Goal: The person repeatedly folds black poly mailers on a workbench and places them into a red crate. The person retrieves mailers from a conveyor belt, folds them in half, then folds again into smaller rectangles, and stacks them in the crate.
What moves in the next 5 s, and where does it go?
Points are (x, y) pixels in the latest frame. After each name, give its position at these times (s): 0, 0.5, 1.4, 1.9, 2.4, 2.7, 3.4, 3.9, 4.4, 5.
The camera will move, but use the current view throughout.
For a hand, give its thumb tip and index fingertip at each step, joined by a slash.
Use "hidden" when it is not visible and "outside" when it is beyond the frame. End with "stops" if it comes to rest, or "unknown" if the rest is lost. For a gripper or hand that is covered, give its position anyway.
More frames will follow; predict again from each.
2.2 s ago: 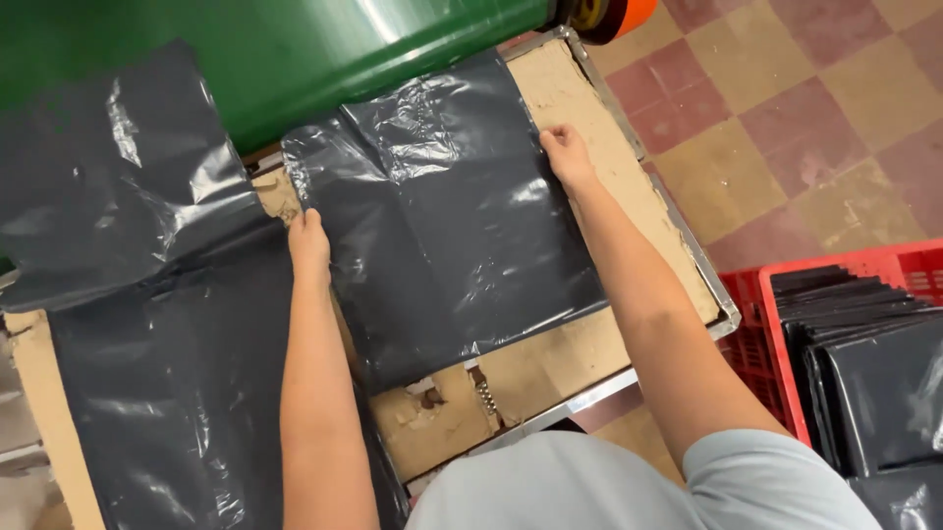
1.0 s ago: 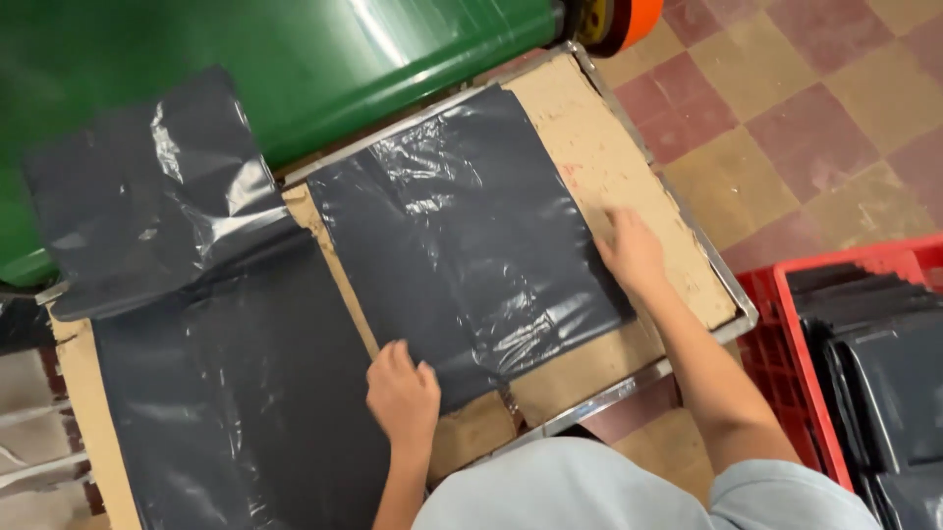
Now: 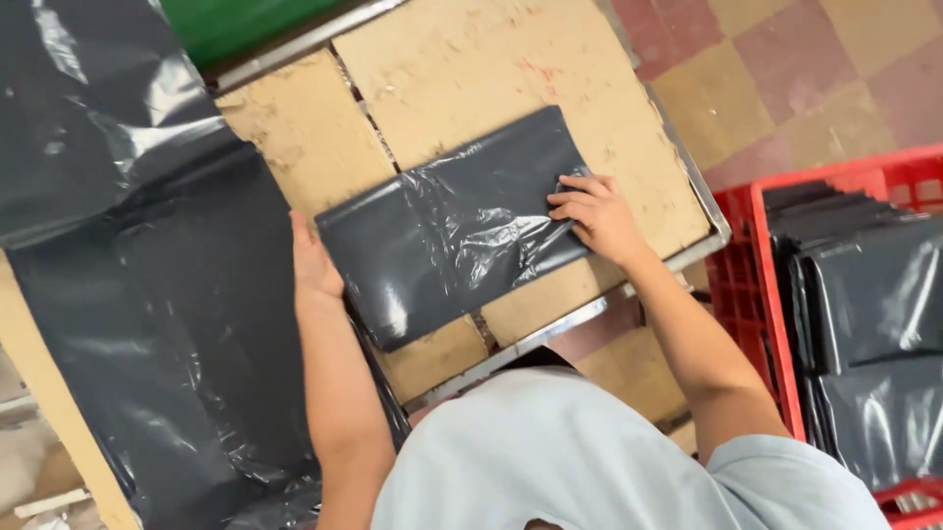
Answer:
black poly mailer bundle: (457, 224) (452, 231) (470, 210) (470, 203) (535, 195) (542, 192) (526, 207) stops
black poly mailer bundle: (147, 272) (147, 272) (147, 272) (147, 272) (147, 272) (147, 272) (147, 272) (239, 397) (245, 392) (248, 385)
left hand: (291, 209)/(336, 199) (426, 157)/(425, 141) (406, 262)/(352, 237) (444, 324)/(429, 319) (441, 181)/(449, 199) (467, 200)/(450, 191) (214, 495)/(175, 505) outside outside outside
right hand: (568, 220)/(557, 217) (496, 140)/(490, 116) (511, 140)/(536, 97) (500, 281)/(501, 223) (586, 244)/(573, 244) (597, 231)/(600, 234) (357, 357)/(367, 332) outside outside outside

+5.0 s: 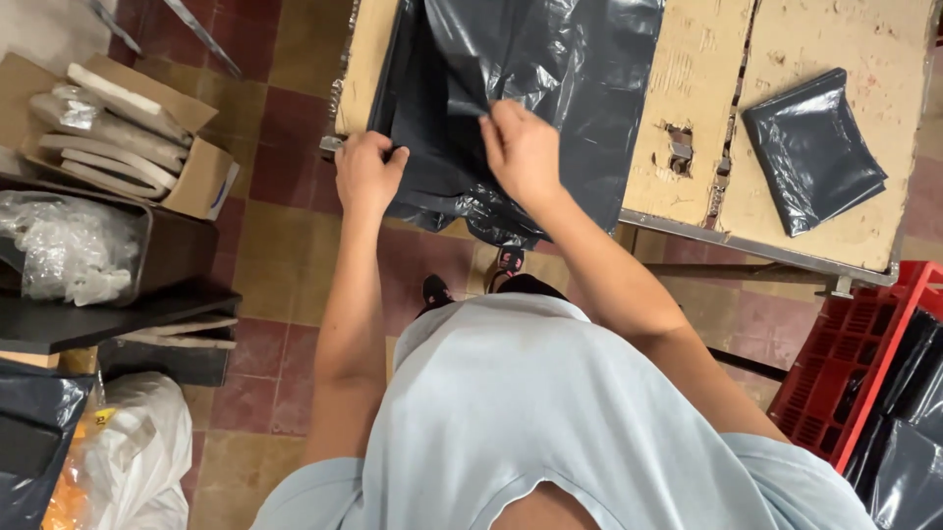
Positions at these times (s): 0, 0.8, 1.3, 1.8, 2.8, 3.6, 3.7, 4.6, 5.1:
black poly mailer bundle: (523, 103) (519, 100) (516, 82) (506, 74) (521, 89) (529, 87) (528, 92) (510, 89) (490, 80)
left hand: (402, 151)/(387, 147) (460, 121)/(456, 119) (427, 130)/(417, 137) (416, 165)/(413, 171) (384, 186)/(373, 195) (384, 176)/(374, 171) (378, 164)/(363, 159) (456, 105)/(422, 72) (396, 105)/(365, 79)
right hand: (483, 121)/(492, 126) (457, 159)/(463, 119) (533, 98)/(528, 111) (592, 63)/(574, 65) (464, 127)/(456, 114) (474, 143)/(467, 118) (453, 165)/(440, 139) (429, 243)/(410, 247) (559, 164)/(522, 161)

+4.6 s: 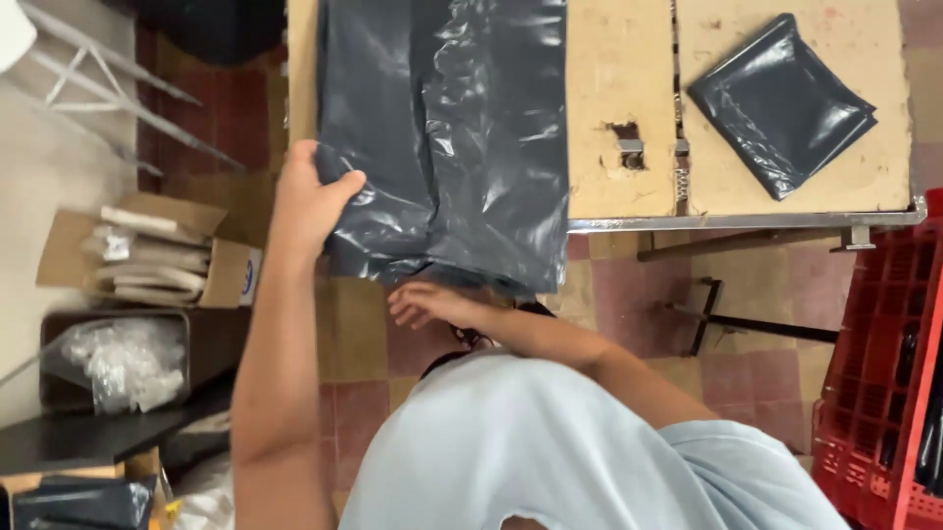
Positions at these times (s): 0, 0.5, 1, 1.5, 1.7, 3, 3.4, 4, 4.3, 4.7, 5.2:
black poly mailer bundle: (442, 132) (432, 128) (443, 169) (441, 168) (435, 161) (464, 157) (461, 164) (461, 246) (472, 248) (481, 39) (451, 31)
left hand: (365, 176)/(332, 154) (319, 188)/(290, 171) (350, 225)/(348, 236) (347, 201)/(337, 205) (332, 211)/(320, 209) (399, 249)/(391, 244) (383, 255)/(373, 244) (311, 344)/(334, 319) (310, 327)/(305, 288) outside (354, 79)/(355, 94)
right hand: (401, 293)/(388, 300) (497, 193)/(464, 198) (516, 238)/(478, 248) (550, 215)/(527, 226) (546, 198)/(543, 210) (534, 284)/(526, 280) (553, 289)/(536, 286) (662, 322)/(684, 284) (742, 330)/(738, 275) outside outside

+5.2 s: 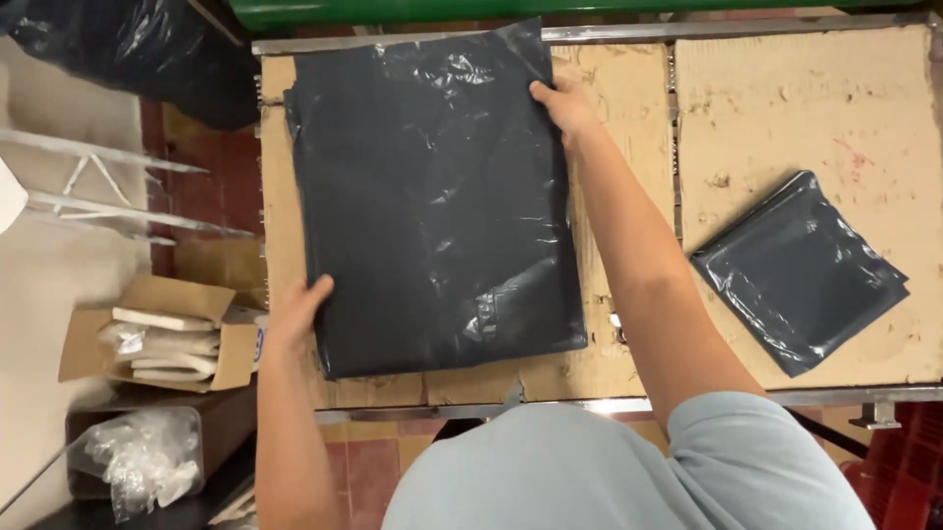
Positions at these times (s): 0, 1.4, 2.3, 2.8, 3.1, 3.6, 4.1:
black poly mailer bundle: (432, 206) (431, 226) (446, 223) (433, 285) (431, 301) (436, 310) (437, 309)
left hand: (330, 276)/(335, 273) (428, 343)/(414, 304) (429, 217)/(425, 200) (323, 193)/(368, 201) (279, 269)/(304, 251) (333, 364)/(337, 330) (327, 390)/(335, 386)
right hand: (531, 83)/(527, 86) (484, 269)/(509, 237) (524, 122)/(545, 65) (541, 267)/(539, 258) (566, 329)/(555, 304) (548, 350)/(549, 317) (561, 368)/(553, 354)

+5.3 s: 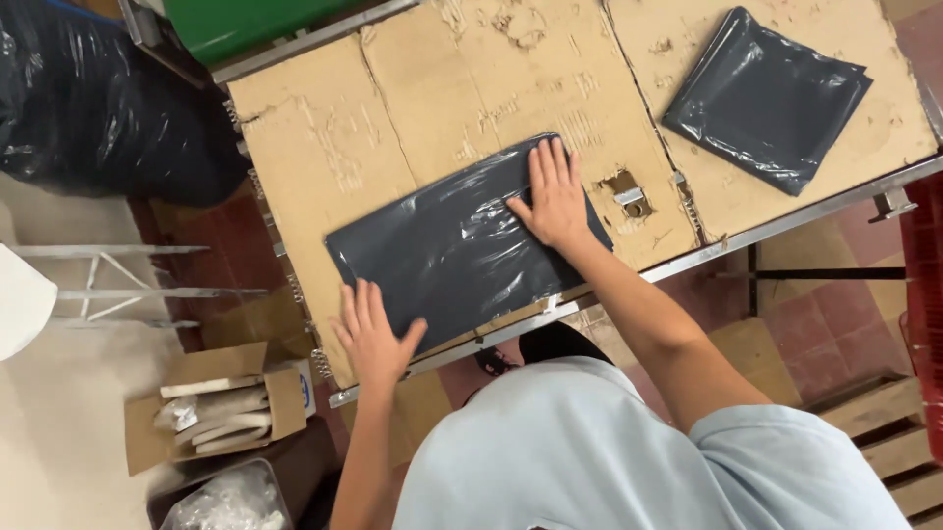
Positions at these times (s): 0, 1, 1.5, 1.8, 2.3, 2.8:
black poly mailer bundle: (464, 246) (499, 235) (514, 244) (680, 195) (652, 187) (653, 191)
left hand: (425, 320)/(375, 285) (430, 233)/(416, 248) (466, 235)/(449, 238) (641, 205)/(614, 221) (609, 165)/(591, 149) (706, 80)/(695, 76)
right hand: (506, 202)/(531, 152) (543, 271)/(538, 265) (548, 279)/(545, 275) (697, 230)/(706, 207) (741, 211)/(742, 200) (812, 154)/(836, 142)

